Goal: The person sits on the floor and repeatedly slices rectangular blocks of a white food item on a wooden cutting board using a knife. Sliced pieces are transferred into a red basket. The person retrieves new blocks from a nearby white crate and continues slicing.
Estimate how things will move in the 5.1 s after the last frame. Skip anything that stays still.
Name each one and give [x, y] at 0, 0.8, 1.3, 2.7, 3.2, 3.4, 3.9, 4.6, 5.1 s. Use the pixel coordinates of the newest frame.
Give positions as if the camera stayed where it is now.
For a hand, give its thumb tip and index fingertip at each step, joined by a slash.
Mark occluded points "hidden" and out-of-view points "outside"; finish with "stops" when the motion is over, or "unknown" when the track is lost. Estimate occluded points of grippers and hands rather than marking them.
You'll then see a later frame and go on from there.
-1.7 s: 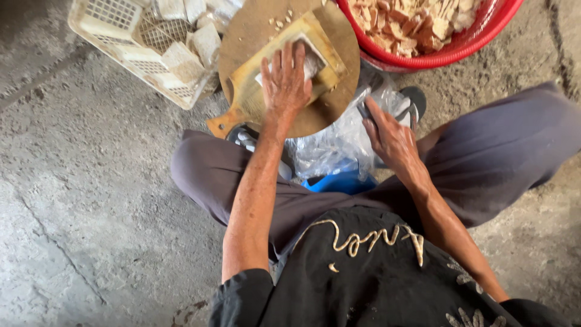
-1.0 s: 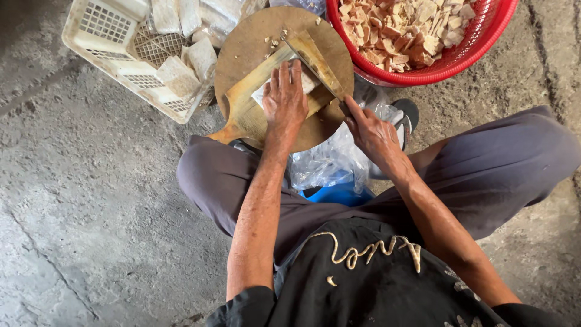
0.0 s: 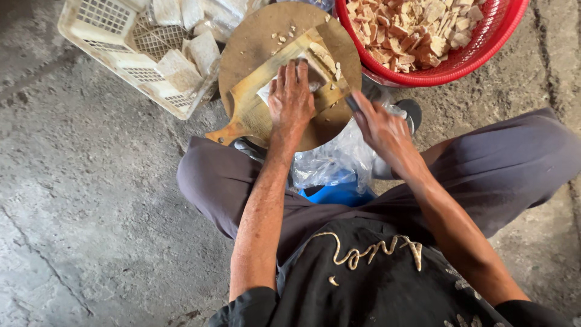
black-handled knife: [332, 80] [333, 80] [348, 104] [341, 102] [333, 99] [330, 95] [343, 110] [341, 106] [366, 97]
right hand: [356, 117]/[356, 89] [359, 124]/[361, 100] [378, 151]/[379, 126] [368, 141]/[369, 117] [361, 138]/[361, 114] [357, 134]/[358, 110] [371, 148]/[372, 123] [369, 145]/[370, 123] [383, 128]/[379, 111]

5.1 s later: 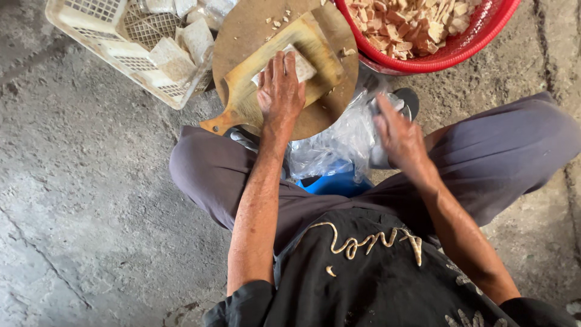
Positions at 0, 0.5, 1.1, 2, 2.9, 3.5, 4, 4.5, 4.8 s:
black-handled knife: [365, 84] [326, 83] [338, 94] [336, 96] [325, 86] [335, 89] [315, 78] [326, 85] [316, 78]
right hand: [382, 115]/[378, 98] [357, 124]/[357, 100] [369, 131]/[369, 107] [367, 132]/[367, 107] [355, 123]/[355, 99] [368, 129]/[366, 108] [345, 117]/[345, 94] [362, 127]/[360, 104] [349, 115]/[347, 92]

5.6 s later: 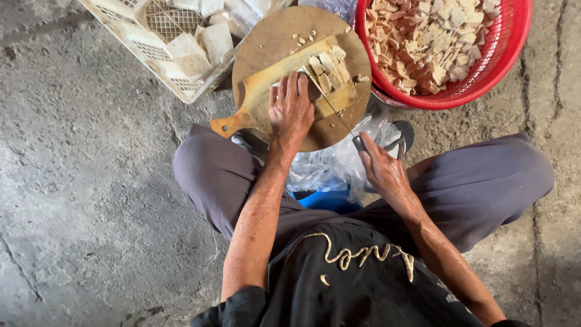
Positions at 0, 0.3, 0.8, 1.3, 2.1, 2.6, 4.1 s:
black-handled knife: [338, 114] [327, 102] [334, 112] [341, 113] [392, 77] [338, 98] [329, 92]
white rectangular food block: [293, 85] [293, 89] [294, 89] [298, 89] [299, 91] [311, 90] [310, 92]
bunch of pale food slices: [330, 69] [330, 69] [330, 69] [332, 70] [399, 55] hidden hidden
left hand: [308, 104]/[302, 75] [310, 103]/[302, 75] [308, 103]/[303, 77] [312, 104]/[302, 77] [315, 107]/[301, 79] [319, 106]/[311, 74] [321, 107]/[312, 78]
right hand: [361, 152]/[363, 131] [350, 142]/[352, 120] [358, 150]/[360, 127] [364, 149]/[366, 130] [393, 123]/[399, 105] [359, 140]/[364, 120] [353, 133]/[355, 111]

